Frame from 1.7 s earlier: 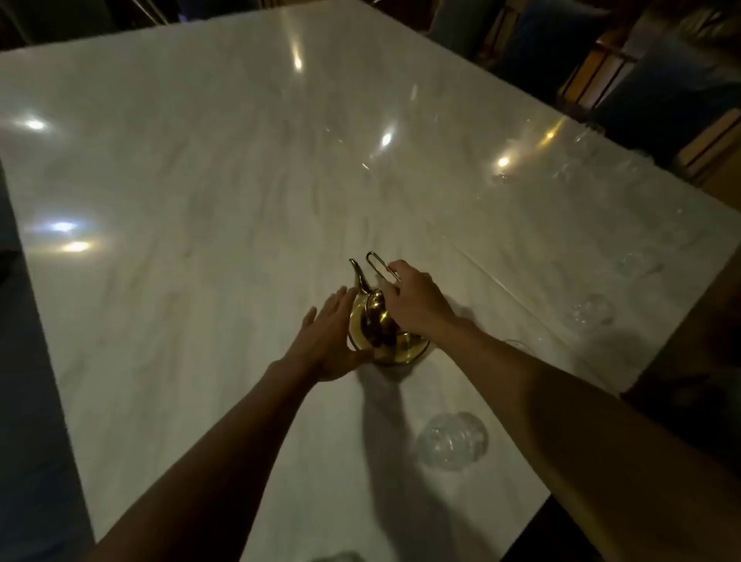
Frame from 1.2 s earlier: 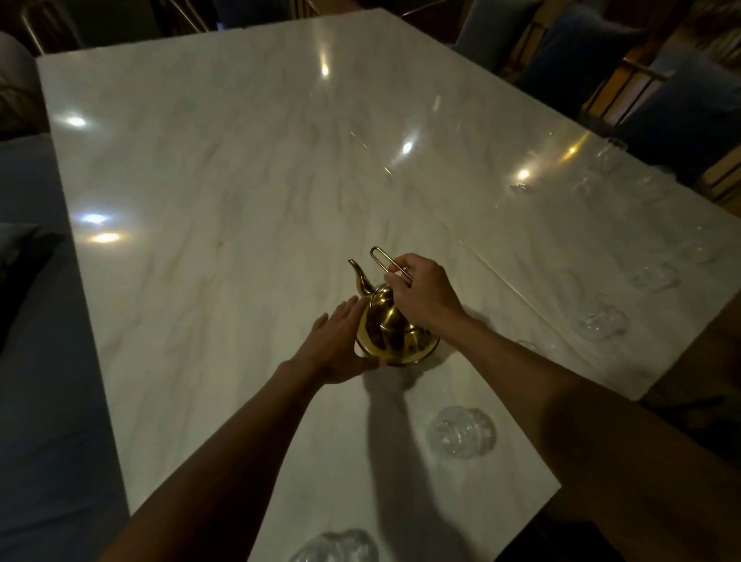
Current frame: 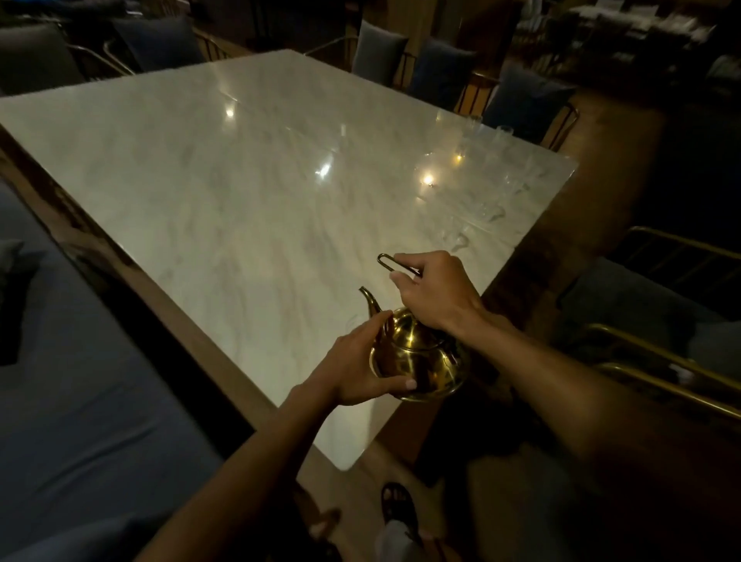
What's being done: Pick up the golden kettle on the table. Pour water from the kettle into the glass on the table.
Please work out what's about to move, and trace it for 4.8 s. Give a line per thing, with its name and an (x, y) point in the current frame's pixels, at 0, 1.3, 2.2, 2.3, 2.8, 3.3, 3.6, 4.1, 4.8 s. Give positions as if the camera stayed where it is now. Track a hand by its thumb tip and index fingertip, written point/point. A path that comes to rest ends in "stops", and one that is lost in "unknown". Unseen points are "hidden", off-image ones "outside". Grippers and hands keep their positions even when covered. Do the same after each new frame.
golden kettle: (416, 351) (425, 384) (426, 382) (427, 382) (427, 383) (428, 383) (429, 380) (429, 378) (446, 343)
left hand: (416, 382)/(403, 313) (417, 415)/(400, 349) (417, 411)/(402, 348) (417, 409)/(402, 347) (417, 410)/(401, 349) (417, 410)/(403, 349) (421, 408)/(405, 348) (421, 409)/(405, 345) (441, 374)/(427, 307)
right hand: (391, 272)/(394, 252) (390, 307)/(391, 304) (386, 305)/(387, 300) (388, 306)/(387, 302) (388, 306)/(387, 304) (390, 306)/(387, 303) (392, 303)/(389, 298) (394, 301)/(393, 298) (431, 261)/(435, 248)

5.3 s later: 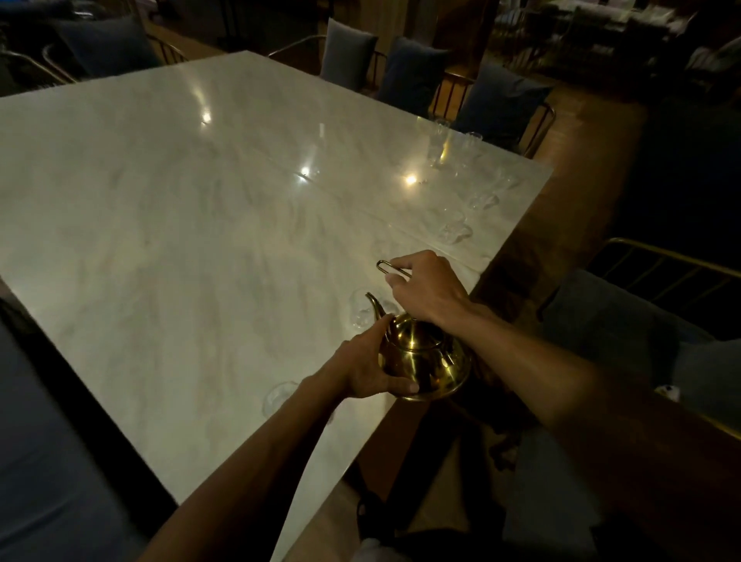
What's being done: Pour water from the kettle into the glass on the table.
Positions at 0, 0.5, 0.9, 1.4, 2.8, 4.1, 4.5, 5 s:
golden kettle: (423, 353) (429, 323) (429, 319) (436, 319) (443, 315) (455, 308) (472, 279) (480, 262)
left hand: (423, 388)/(401, 316) (427, 350)/(404, 303) (426, 343)/(402, 300) (431, 342)/(409, 301) (441, 338)/(415, 301) (455, 353)/(434, 271) (463, 325)/(453, 244) (476, 302)/(459, 239)
right hand: (389, 274)/(391, 257) (385, 259)/(383, 258) (385, 262)/(384, 263) (390, 262)/(390, 260) (390, 261)/(391, 259) (431, 234)/(431, 223) (463, 220)/(455, 210) (449, 209)/(440, 201)

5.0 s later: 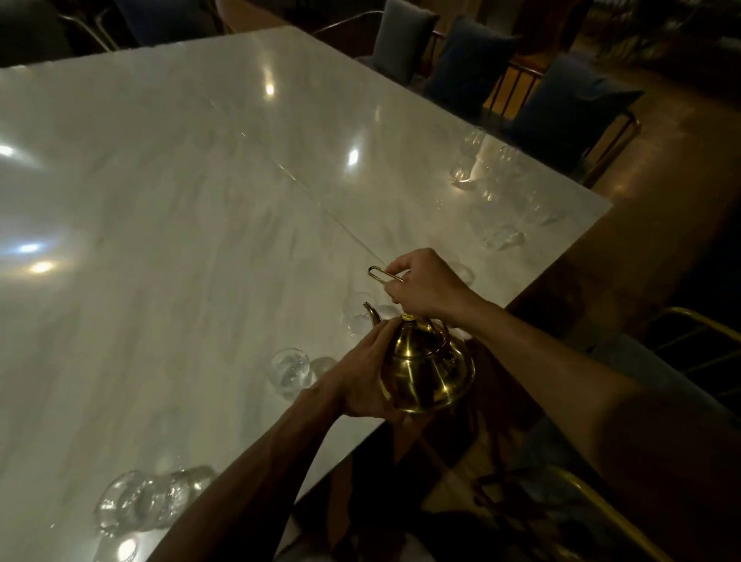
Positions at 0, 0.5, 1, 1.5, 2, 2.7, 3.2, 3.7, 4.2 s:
golden kettle: (424, 363) (422, 354) (424, 348) (428, 349) (427, 346) (430, 345) (430, 345) (430, 345) (442, 347)
left hand: (410, 416)/(408, 319) (415, 406)/(401, 309) (414, 403)/(402, 306) (416, 403)/(406, 307) (420, 400)/(407, 305) (420, 401)/(409, 304) (422, 401)/(410, 305) (415, 402)/(409, 302) (427, 404)/(431, 297)
right hand: (389, 284)/(387, 264) (374, 270)/(372, 262) (372, 270)/(377, 275) (375, 274)/(381, 271) (372, 270)/(380, 266) (373, 271)/(380, 264) (374, 271)/(380, 263) (377, 266)/(383, 266) (410, 260)/(406, 243)

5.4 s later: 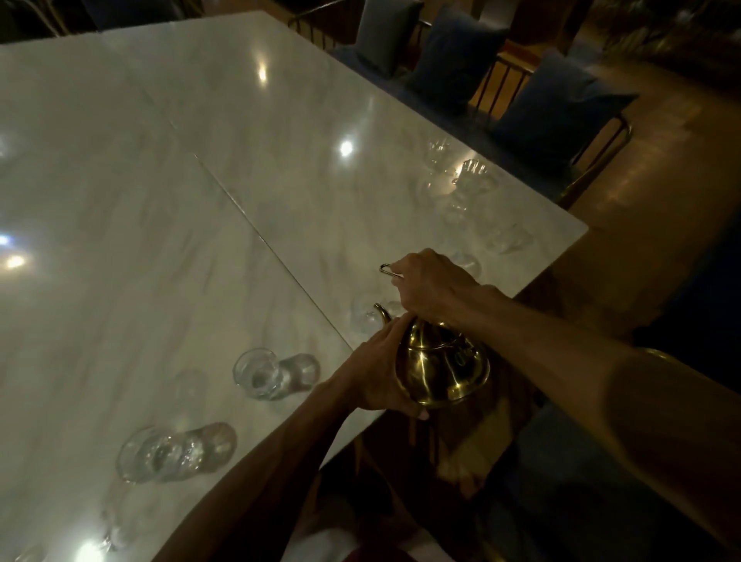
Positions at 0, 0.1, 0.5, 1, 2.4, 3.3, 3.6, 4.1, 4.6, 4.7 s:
golden kettle: (441, 358) (438, 356) (431, 353) (438, 354) (437, 344) (435, 352) (441, 356) (494, 332) (532, 279) (532, 274)
left hand: (431, 413)/(420, 309) (428, 411)/(418, 309) (420, 406)/(414, 309) (425, 407)/(421, 308) (424, 400)/(415, 302) (420, 406)/(418, 305) (423, 410)/(429, 308) (471, 379)/(484, 283) (520, 324)/(511, 246) (525, 318)/(509, 241)
right hand: (397, 277)/(402, 285) (396, 277)/(398, 282) (393, 278)/(378, 261) (396, 279)/(386, 264) (388, 276)/(385, 270) (395, 276)/(383, 261) (415, 271)/(401, 253) (477, 242)/(468, 220) (500, 216)/(487, 210) (498, 213)/(484, 209)

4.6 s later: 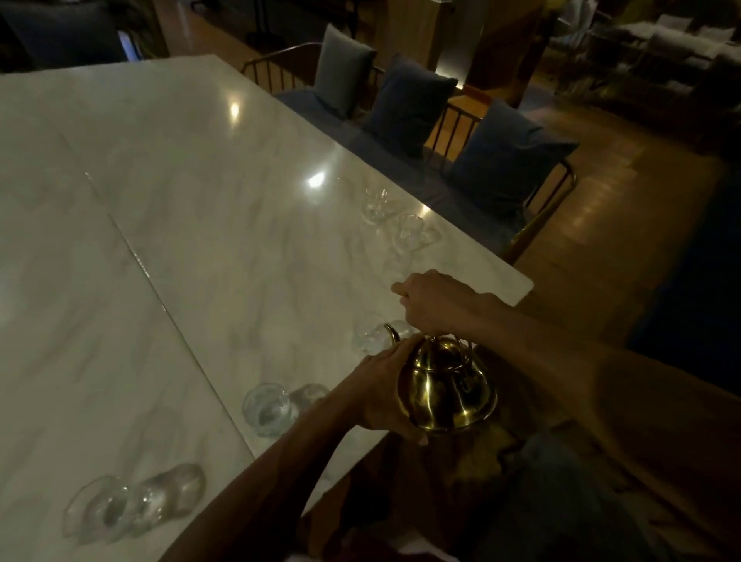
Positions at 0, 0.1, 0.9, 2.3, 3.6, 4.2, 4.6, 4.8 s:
golden kettle: (446, 379) (448, 371) (439, 360) (444, 354) (453, 368) (520, 327) (527, 303) (522, 300)
left hand: (431, 440)/(427, 334) (437, 431)/(426, 326) (427, 413)/(416, 318) (433, 406)/(424, 315) (435, 418)/(441, 321) (502, 372)/(501, 290) (525, 343)/(504, 274) (524, 340)/(495, 272)
right hand: (407, 304)/(398, 293) (407, 299)/(396, 290) (385, 293)/(382, 279) (388, 292)/(385, 283) (430, 281)/(421, 262) (487, 255)/(476, 243) (476, 252)/(465, 244) (469, 250)/(459, 244)

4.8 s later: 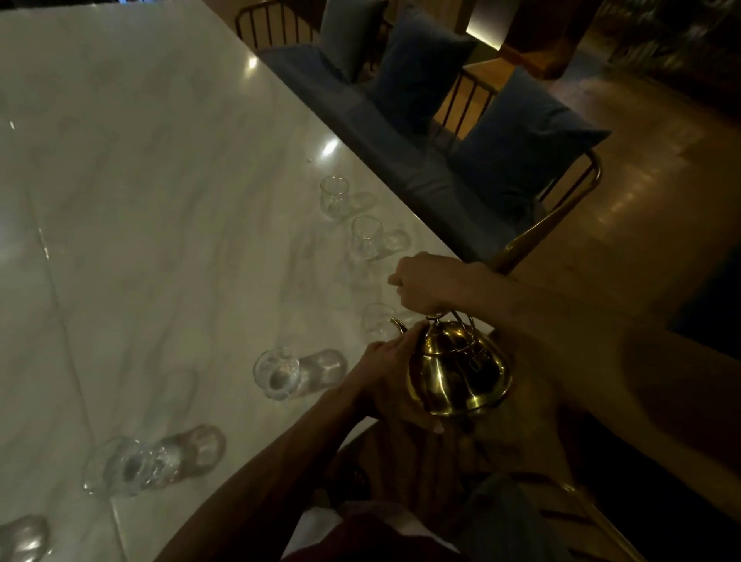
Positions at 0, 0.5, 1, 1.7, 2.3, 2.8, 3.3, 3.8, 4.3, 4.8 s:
golden kettle: (456, 365) (451, 364) (454, 366) (458, 365) (458, 361) (454, 369) (450, 349) (452, 259) (451, 223) (443, 214)
left hand: (445, 424)/(433, 320) (440, 420)/(428, 318) (440, 424)/(432, 318) (443, 424)/(436, 317) (444, 422)/(435, 313) (434, 427)/(436, 320) (427, 400)/(435, 293) (441, 304)/(428, 213) (457, 259)/(419, 198) (454, 244)/(411, 194)
right hand: (399, 291)/(394, 275) (389, 289)/(387, 274) (394, 289)/(388, 269) (394, 288)/(389, 266) (394, 285)/(390, 267) (406, 286)/(398, 269) (415, 252)/(405, 231) (413, 180)/(410, 172) (399, 165)/(387, 166) (389, 169)/(371, 168)

